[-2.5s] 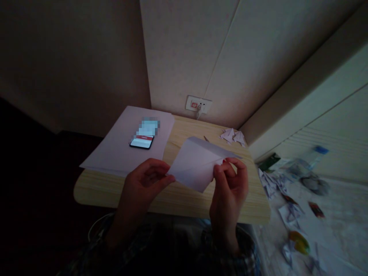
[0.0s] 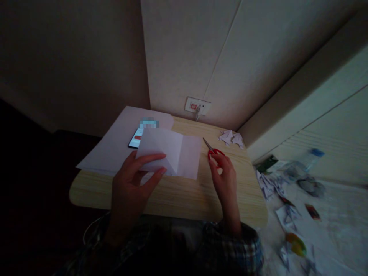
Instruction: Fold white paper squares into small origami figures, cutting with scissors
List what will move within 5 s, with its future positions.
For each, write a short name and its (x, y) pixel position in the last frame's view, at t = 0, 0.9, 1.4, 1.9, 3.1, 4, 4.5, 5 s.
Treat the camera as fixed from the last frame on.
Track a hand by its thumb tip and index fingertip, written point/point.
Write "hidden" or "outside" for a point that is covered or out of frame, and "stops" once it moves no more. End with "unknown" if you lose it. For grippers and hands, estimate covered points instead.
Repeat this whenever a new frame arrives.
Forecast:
white creased paper sheet: (168, 153) (164, 129) (157, 129) (166, 135) (171, 139) stops
red-handled scissors: (214, 153) (216, 164) (197, 195) (187, 195) (189, 188) stops
left hand: (166, 166)/(165, 157) (168, 156)/(164, 141) (167, 154)/(161, 137) (171, 159)/(166, 143) (175, 163)/(173, 150) stops
right hand: (210, 160)/(208, 157) (203, 168)/(206, 164) (187, 203)/(182, 186) (177, 201)/(175, 200) (183, 192)/(167, 187) (181, 193)/(167, 181) stops

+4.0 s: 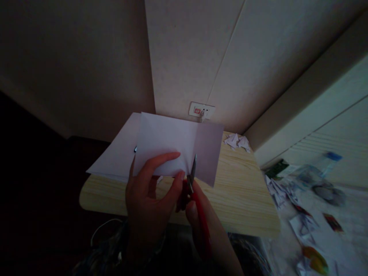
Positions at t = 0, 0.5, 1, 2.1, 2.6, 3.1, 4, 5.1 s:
right hand: (186, 201)/(172, 187) (188, 202)/(172, 189) (187, 201)/(171, 187) (191, 200)/(178, 199) (194, 202)/(178, 204) (193, 205)/(175, 200) (191, 203)/(182, 209) (193, 205)/(184, 212)

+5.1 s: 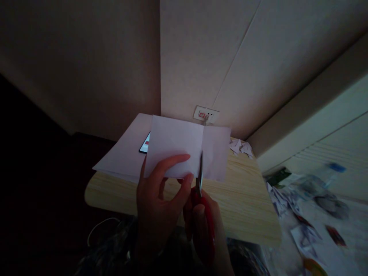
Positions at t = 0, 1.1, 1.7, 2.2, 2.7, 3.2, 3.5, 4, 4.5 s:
white creased paper sheet: (183, 148) (186, 154) (187, 154) (190, 156) (192, 161) stops
red-handled scissors: (199, 195) (202, 197) (204, 197) (207, 196) (210, 192) (211, 192) stops
left hand: (187, 173)/(187, 158) (188, 178)/(189, 164) (190, 177)/(190, 163) (191, 180)/(192, 167) (193, 185)/(196, 173) stops
right hand: (198, 206)/(187, 214) (202, 205)/(184, 208) (199, 203)/(190, 211) (206, 201)/(187, 194) (209, 196)/(186, 204) (212, 195)/(188, 204) (210, 196)/(189, 202) (210, 197)/(191, 207) (208, 196)/(194, 206)

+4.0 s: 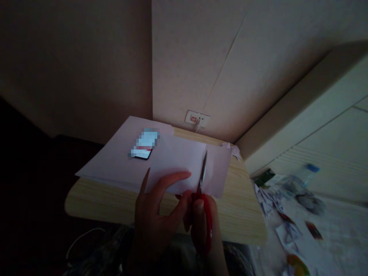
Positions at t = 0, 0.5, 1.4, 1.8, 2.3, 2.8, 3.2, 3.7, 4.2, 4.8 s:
white creased paper sheet: (182, 166) (182, 165) (182, 167) (183, 167) (182, 167) (182, 166) (182, 167) (179, 166) (171, 161) (181, 167)
red-handled scissors: (200, 193) (201, 193) (203, 192) (203, 192) (204, 193) (204, 191) (204, 191) (204, 197) (195, 183) (210, 182)
left hand: (183, 189)/(186, 176) (182, 189)/(186, 177) (183, 191)/(186, 179) (183, 192)/(187, 179) (182, 193)/(186, 180) (183, 192)/(186, 179) (184, 193)/(187, 181) (183, 190)/(186, 178) (175, 182)/(177, 169) (173, 181)/(181, 175)
right hand: (198, 200)/(180, 211) (196, 199)/(183, 210) (200, 195)/(189, 218) (196, 195)/(187, 212) (192, 193)/(184, 205) (194, 192)/(184, 206) (194, 191)/(184, 206) (196, 185)/(183, 203) (191, 181)/(192, 177) (209, 183)/(209, 179)

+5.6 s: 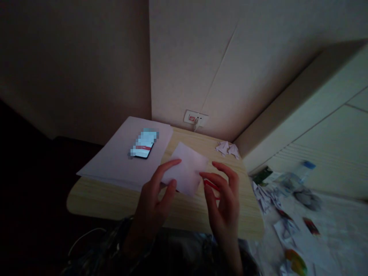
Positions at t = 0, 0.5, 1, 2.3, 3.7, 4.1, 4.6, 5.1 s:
white creased paper sheet: (185, 169) (186, 176) (193, 195) (178, 196) (179, 197) (180, 207) (180, 202) (173, 191)
left hand: (176, 178)/(180, 163) (178, 181)/(176, 159) (186, 195)/(193, 182) (172, 183)/(173, 181) (172, 182)/(170, 179) (175, 186)/(177, 184) (176, 186)/(173, 191) (165, 176)/(161, 180)
right hand: (208, 185)/(202, 176) (202, 185)/(192, 179) (200, 191)/(196, 187) (195, 183)/(193, 179) (199, 185)/(197, 178) (192, 187)/(194, 176) (193, 187)/(192, 178) (201, 189)/(199, 174)

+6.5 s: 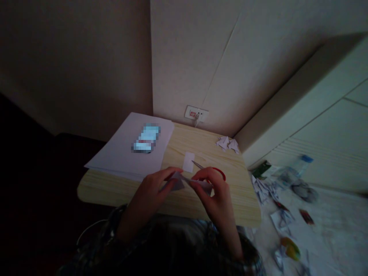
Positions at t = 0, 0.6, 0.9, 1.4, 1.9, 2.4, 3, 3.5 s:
white creased paper sheet: (187, 182) (179, 188) (178, 192) (176, 192) (188, 148) (190, 140) (186, 146) (185, 134)
left hand: (178, 179)/(183, 175) (177, 174)/(177, 176) (178, 177)/(176, 178) (174, 171)/(175, 179) (190, 131)/(190, 137) (193, 128)/(192, 134) (189, 133)/(189, 136) (182, 123)/(180, 127)
right hand: (192, 180)/(193, 183) (191, 180)/(187, 167) (191, 181)/(185, 169) (195, 188)/(179, 175) (202, 145)/(190, 134) (203, 147)/(192, 134) (197, 150)/(188, 137) (207, 134)/(208, 128)

